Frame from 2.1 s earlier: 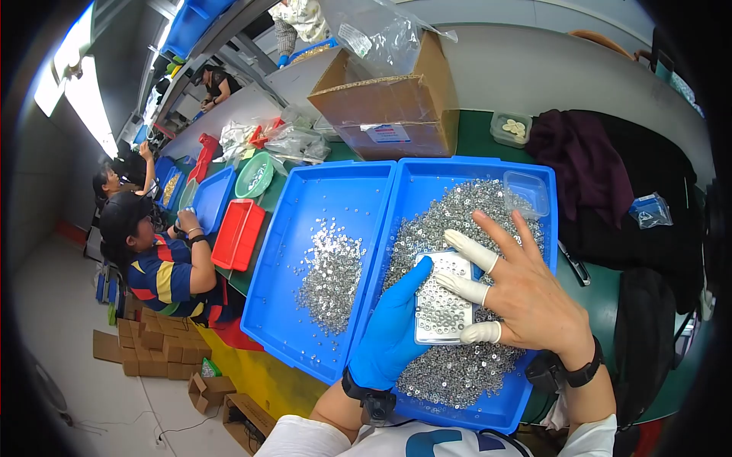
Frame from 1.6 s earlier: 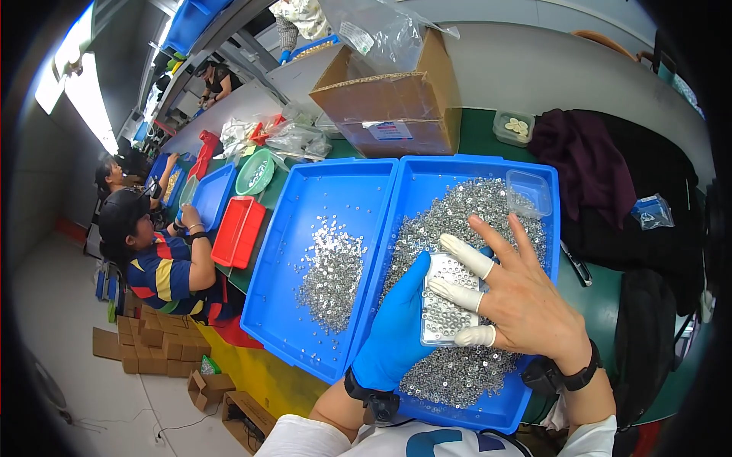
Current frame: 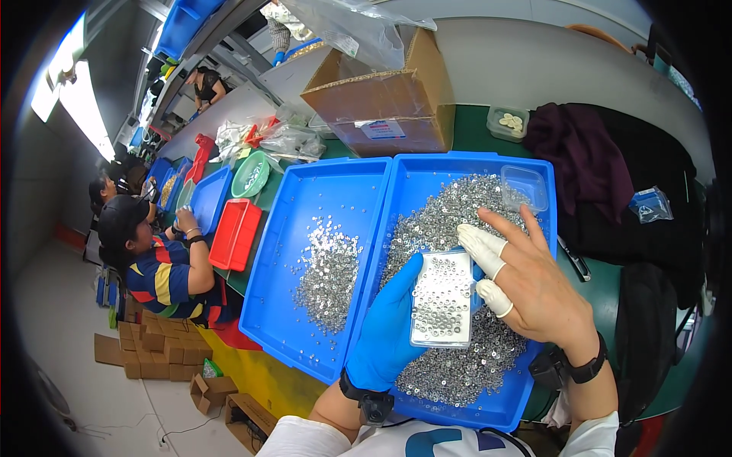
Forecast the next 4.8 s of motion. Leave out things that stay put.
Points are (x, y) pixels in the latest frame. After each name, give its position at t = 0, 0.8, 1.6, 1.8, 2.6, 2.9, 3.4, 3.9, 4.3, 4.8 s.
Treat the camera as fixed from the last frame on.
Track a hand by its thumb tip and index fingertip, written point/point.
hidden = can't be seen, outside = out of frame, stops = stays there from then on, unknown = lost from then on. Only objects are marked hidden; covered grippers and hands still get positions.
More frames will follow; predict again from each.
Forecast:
right hand: (484, 286)/(467, 239) (483, 288)/(467, 241) (483, 290)/(467, 243) (483, 287)/(467, 241) (453, 337)/(432, 297) (448, 345)/(432, 295) (468, 302)/(454, 239) (470, 299)/(454, 245) (472, 298)/(454, 245) unknown

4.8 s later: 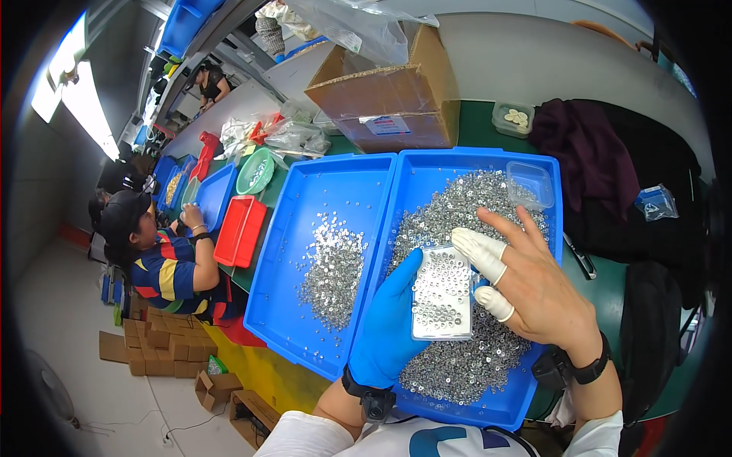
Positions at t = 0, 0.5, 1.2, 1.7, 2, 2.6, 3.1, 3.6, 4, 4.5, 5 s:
small white rectangular tray: (441, 292) (441, 292) (442, 292) (448, 288) (434, 270) (330, 244) (417, 251) (474, 255) (499, 227) (497, 227) (526, 204)
batch of small metal washers: (439, 296) (439, 296) (440, 295) (441, 286) (434, 276) hidden hidden hidden hidden hidden hidden
left hand: (407, 253)/(447, 238) (410, 253)/(447, 238) (412, 254)/(447, 239) (405, 248)/(454, 233) (390, 238)/(435, 221) (307, 230)/(317, 225) (391, 224)/(416, 216) (452, 240)/(458, 225) (483, 308)/(489, 276) (448, 241)/(463, 237) (426, 239)/(458, 219)

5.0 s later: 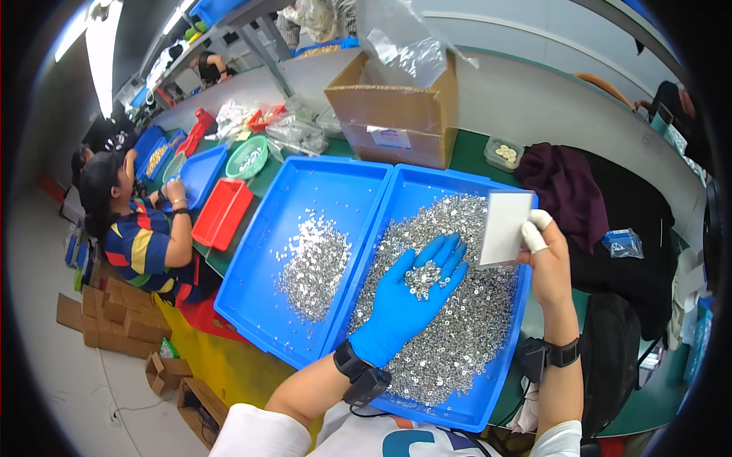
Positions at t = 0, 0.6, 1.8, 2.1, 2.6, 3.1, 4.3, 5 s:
small white rectangular tray: (506, 228) (440, 361) (433, 370) (442, 360) (440, 366) (435, 368) (429, 381) (440, 368)
handful of small metal washers: (423, 279) (415, 282) (415, 286) (417, 288) (419, 292) (428, 300) hidden hidden
left hand: (412, 247)/(443, 234) (395, 250)/(440, 230) (399, 254)/(440, 230) unknown
right hand: (522, 227)/(513, 222) (428, 346)/(429, 276) (415, 364)/(410, 301) (431, 351)/(426, 284) (429, 359)/(424, 295) (423, 351)/(425, 283) (413, 370)/(412, 305) (424, 355)/(428, 289)

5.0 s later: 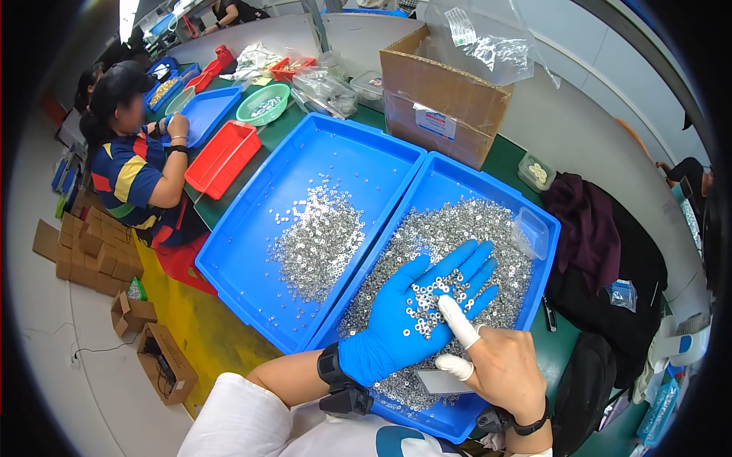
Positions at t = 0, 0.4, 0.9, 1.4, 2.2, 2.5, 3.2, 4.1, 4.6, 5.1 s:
small white rectangular tray: (448, 380) (453, 376) (462, 371) (469, 367) (468, 366) (468, 366) (482, 364) (500, 279) (417, 287) (427, 257)
handful of small metal washers: hidden (432, 303) (434, 303) (436, 304) (435, 310) (440, 317) (442, 310) (431, 266) hidden hidden
right hand: (434, 364)/(452, 295) (444, 355)/(463, 286) (450, 362)/(461, 300) (460, 352)/(474, 289) (458, 353)/(467, 292) (452, 348)/(465, 288) (477, 339)/(487, 286) (519, 263)/(517, 242) (391, 253)/(427, 249) (421, 280)/(436, 237)

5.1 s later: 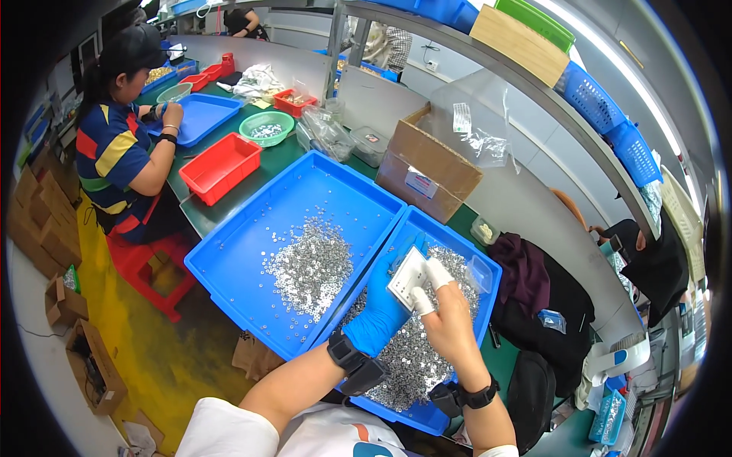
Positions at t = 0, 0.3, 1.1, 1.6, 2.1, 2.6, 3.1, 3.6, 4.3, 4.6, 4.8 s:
small white rectangular tray: (413, 281) (406, 274) (420, 284) (427, 288) (424, 294) (412, 281) (427, 298) (429, 305) stops
handful of small metal washers: hidden hidden hidden (424, 284) (421, 290) (406, 279) (422, 298) (425, 309) stops
left hand: (396, 254)/(417, 239) (408, 264)/(412, 240) (459, 280)/(439, 252) (427, 252)/(423, 237) (403, 262)/(421, 262) (393, 251)/(420, 253) (418, 271)/(438, 274) (434, 285)/(438, 282) (412, 272)/(441, 276) unknown
right hand: (415, 294)/(426, 264) (387, 299)/(412, 263) (449, 288)/(427, 272) (441, 290)/(431, 271) (445, 295)/(432, 277) (452, 296)/(441, 282) (445, 318)/(436, 287) (455, 319)/(447, 286) stops

